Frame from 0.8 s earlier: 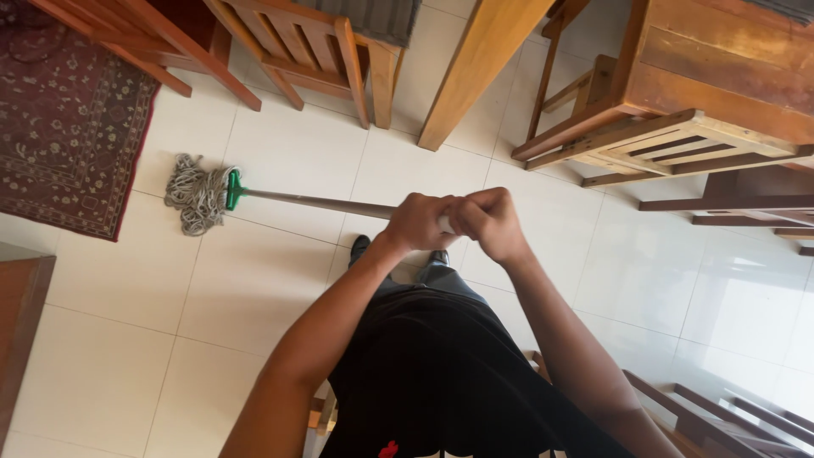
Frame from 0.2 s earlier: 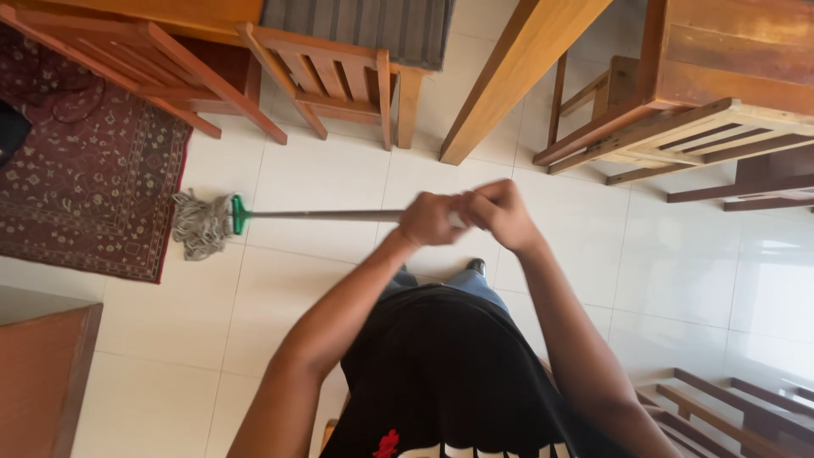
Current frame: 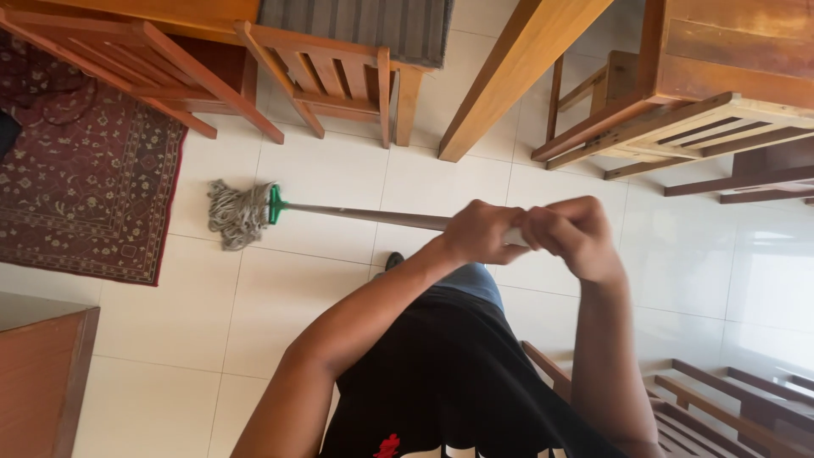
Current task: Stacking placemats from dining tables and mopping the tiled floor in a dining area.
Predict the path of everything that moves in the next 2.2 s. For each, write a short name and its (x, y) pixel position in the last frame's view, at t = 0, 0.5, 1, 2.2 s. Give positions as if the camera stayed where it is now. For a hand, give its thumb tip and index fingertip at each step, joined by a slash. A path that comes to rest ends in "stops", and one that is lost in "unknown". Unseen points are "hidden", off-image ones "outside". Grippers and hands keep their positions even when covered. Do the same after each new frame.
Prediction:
string mop with green head clamp: (356, 214) (316, 192) (443, 195) (467, 178)
left hand: (535, 245)/(528, 227) (459, 208)/(458, 195) (584, 206)/(581, 195) (553, 208)/(553, 202)
right hand: (536, 216)/(553, 250) (460, 187)/(465, 208) (634, 192)/(629, 202) (638, 186)/(632, 207)

